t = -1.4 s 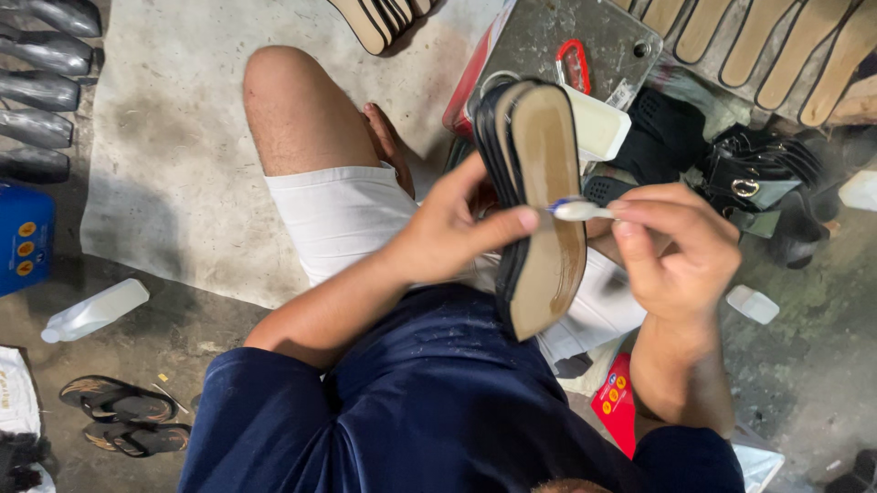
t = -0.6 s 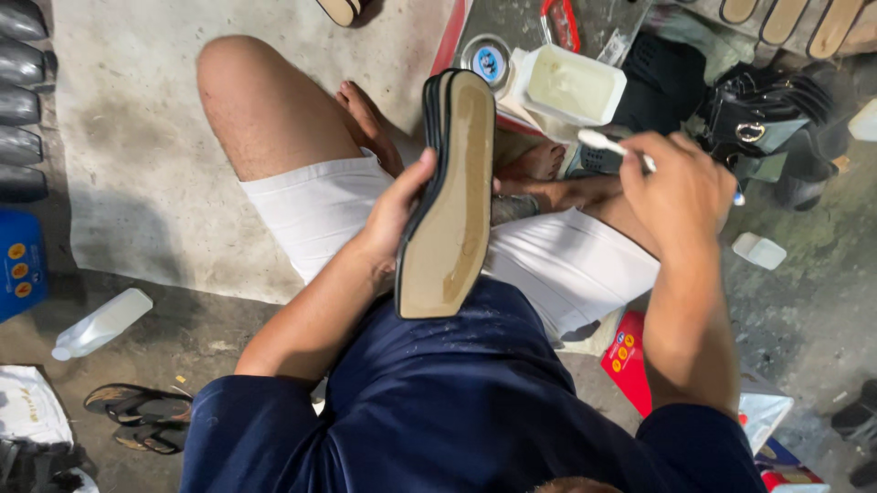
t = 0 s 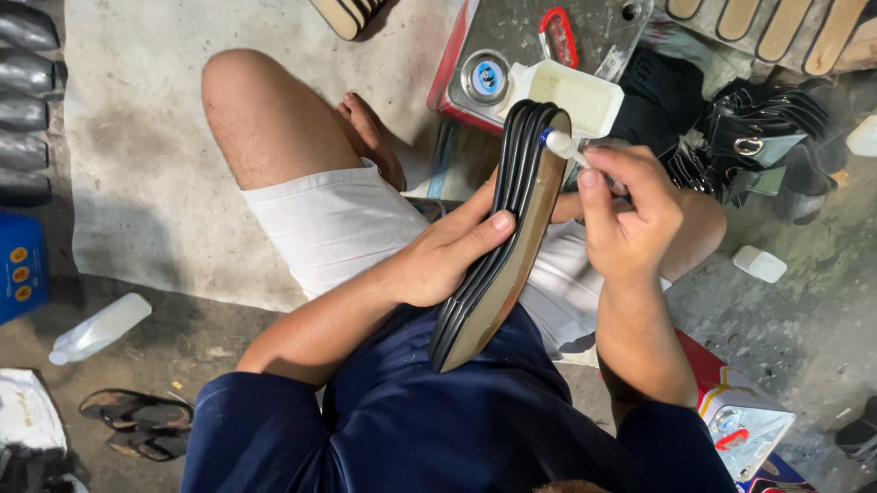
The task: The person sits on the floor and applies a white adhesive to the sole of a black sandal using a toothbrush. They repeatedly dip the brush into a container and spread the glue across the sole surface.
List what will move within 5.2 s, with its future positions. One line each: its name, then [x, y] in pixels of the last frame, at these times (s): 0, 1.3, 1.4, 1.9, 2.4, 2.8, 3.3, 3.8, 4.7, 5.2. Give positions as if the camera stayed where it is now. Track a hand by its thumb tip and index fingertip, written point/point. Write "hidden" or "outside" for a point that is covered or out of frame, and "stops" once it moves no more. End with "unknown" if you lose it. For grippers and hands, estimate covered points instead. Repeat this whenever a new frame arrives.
stack of tan sandal soles with black edges: [504, 233] [475, 175] [482, 180] [478, 185] [472, 175] [501, 205] [504, 211] [495, 208] [477, 192] [465, 241]
white and blue toothbrush: [592, 167] [545, 260] [548, 244] [534, 255] [534, 266] [518, 256] [521, 259] [541, 268] [547, 184] [562, 260]
left hand: [508, 215]/[525, 151] [452, 127]/[433, 76] [460, 140]/[457, 87] [451, 114]/[475, 107] [439, 116]/[470, 110] [493, 140]/[530, 177] [503, 140]/[545, 181] [494, 135]/[534, 175] [440, 143]/[496, 147] [482, 184]/[508, 225]
right hand: [587, 167]/[595, 152] [535, 253]/[539, 245] [542, 243]/[545, 231] [525, 252]/[526, 244] [525, 263]/[527, 255] [515, 257]/[515, 246] [518, 259]/[517, 251] [547, 267]/[541, 262] [550, 191]/[545, 181] [563, 250]/[587, 225]

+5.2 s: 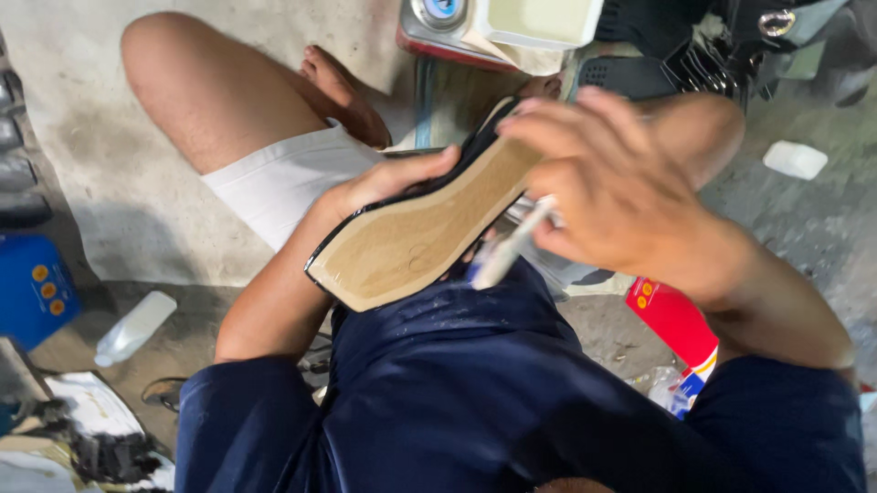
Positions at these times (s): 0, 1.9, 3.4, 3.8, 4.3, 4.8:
stack of tan sandal soles with black edges: [432, 219] [399, 150] [485, 209] [476, 179] [455, 145] [457, 146]
white and blue toothbrush: [532, 222] outside [562, 154] [547, 179] [526, 203] [532, 216]
left hand: [443, 155]/[481, 193] [371, 128]/[433, 129] [470, 209]/[483, 143] [460, 181]/[464, 110] [436, 143]/[415, 78] [441, 145]/[420, 77]
right hand: [534, 210]/[550, 180] outside [564, 155]/[564, 141] [547, 179]/[545, 169] [521, 209]/[521, 200] [534, 215]/[530, 208]

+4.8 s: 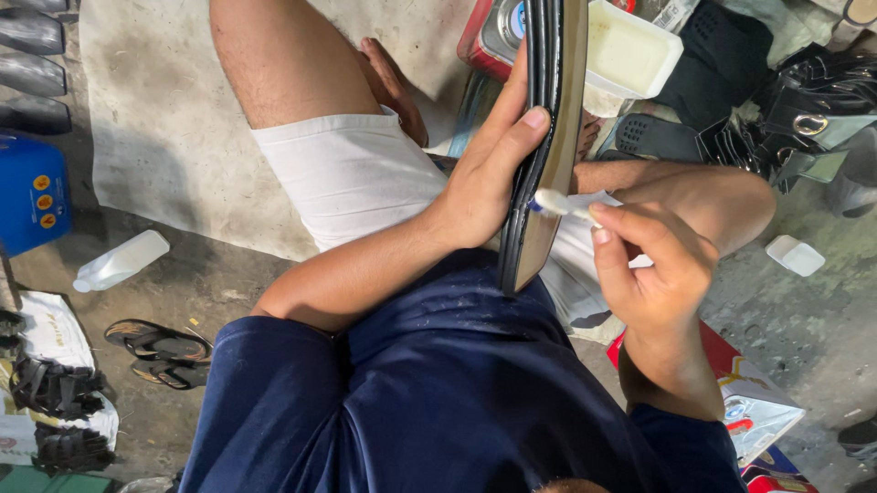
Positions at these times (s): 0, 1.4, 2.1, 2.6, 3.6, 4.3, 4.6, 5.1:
stack of tan sandal soles with black edges: [548, 126] [534, 212] [563, 76] [594, 145] [597, 161] [601, 164] [601, 144] [608, 146]
white and blue toothbrush: [600, 218] [766, 177] [721, 146] [702, 161] [719, 182] [723, 174] [683, 186] [705, 167]
left hand: [536, 118]/[532, 44] [540, 171]/[586, 222] [555, 149]/[538, 42] [579, 212]/[580, 111] [566, 218]/[574, 126] [579, 226]/[581, 131] [586, 229]/[576, 113] [586, 233]/[576, 109]
right hand: [601, 218]/[602, 209] [709, 196]/[728, 130] [703, 158]/[748, 132] [695, 156]/[717, 149] [716, 181]/[737, 174] [711, 169]/[738, 161] [661, 185]/[679, 175] [696, 173]/[718, 160]

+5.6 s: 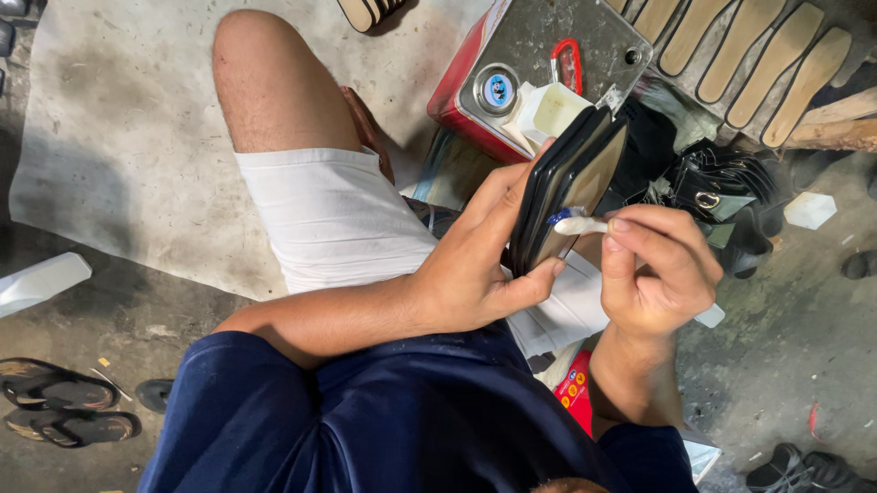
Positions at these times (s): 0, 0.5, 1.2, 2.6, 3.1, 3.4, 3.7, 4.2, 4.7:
stack of tan sandal soles with black edges: [569, 189] [482, 224] [514, 203] [536, 201] [524, 182] [514, 180] [507, 174] [510, 184] [509, 188]
white and blue toothbrush: [619, 229] [630, 147] [653, 212] [595, 213] [560, 237] [549, 252] [540, 265] [540, 277] [541, 262]
left hand: [552, 268]/[544, 161] [452, 164]/[507, 180] [491, 182]/[526, 207] [502, 175]/[545, 232] [492, 147]/[558, 167] [482, 125]/[543, 157] [470, 103]/[533, 164] [492, 108]/[542, 169] [487, 118]/[549, 160]
right hand: [611, 227]/[620, 222] [625, 151]/[623, 138] [648, 210]/[652, 199] [590, 209]/[594, 204] [555, 239]/[561, 233] [545, 255]/[549, 246] [533, 264]/[535, 257] [543, 281]/[545, 273] [548, 268]/[547, 261]

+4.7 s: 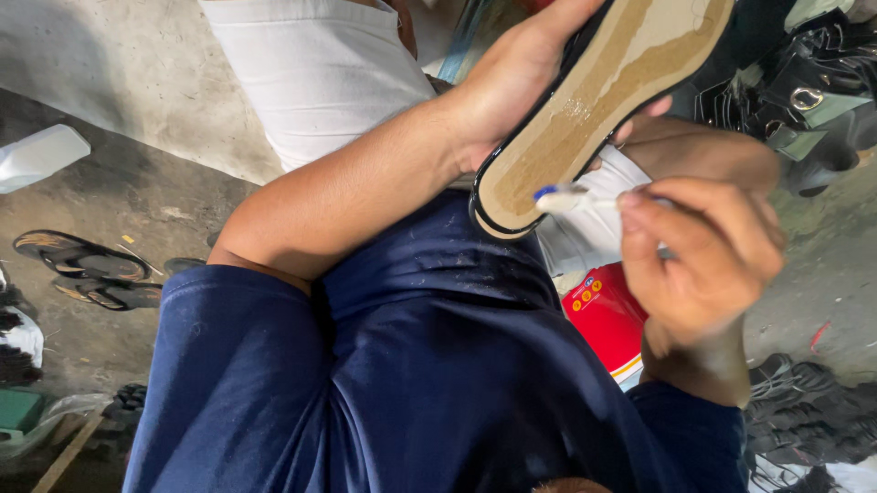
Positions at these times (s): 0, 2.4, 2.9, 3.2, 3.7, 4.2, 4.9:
stack of tan sandal soles with black edges: [603, 93] [594, 62] [564, 40] [560, 46] [635, 118] [653, 138] [643, 81]
white and blue toothbrush: [623, 203] hidden [768, 25] [799, 30] [719, 132] [722, 132] [665, 167]
left hand: outside/[673, 57] outside/[633, 59] outside/[601, 39] outside/[590, 61] [605, 111]/[637, 88] [634, 139]/[669, 96] [611, 62]/[666, 33]

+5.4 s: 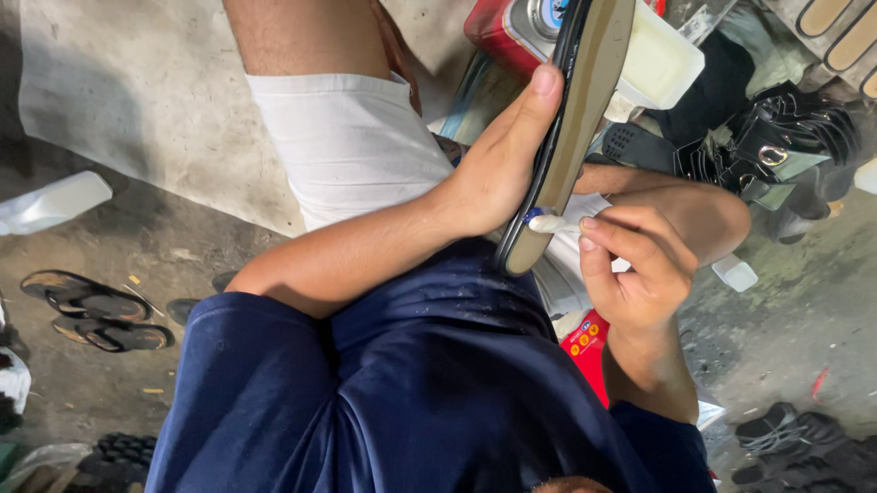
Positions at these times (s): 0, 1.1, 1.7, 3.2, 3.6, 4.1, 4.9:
stack of tan sandal soles with black edges: [569, 123] [560, 199] [538, 22] [649, 150] [670, 145] [631, 164] [537, 148]
white and blue toothbrush: [592, 227] [745, 212] [722, 119] [703, 191] [728, 183] [702, 191] [746, 167]
left hand: [546, 75]/[599, 93] [569, 114]/[605, 201] [533, 87]/outside [585, 202]/[669, 127] [589, 224]/[666, 123] [589, 209]/[640, 84] [531, 103]/[583, 138]
right hand: [586, 226]/[591, 221] [687, 219]/[685, 177] [705, 142]/[717, 127] [703, 192]/[724, 177] [732, 174]/[746, 168] [708, 194]/[720, 185] [728, 153]/[728, 141]

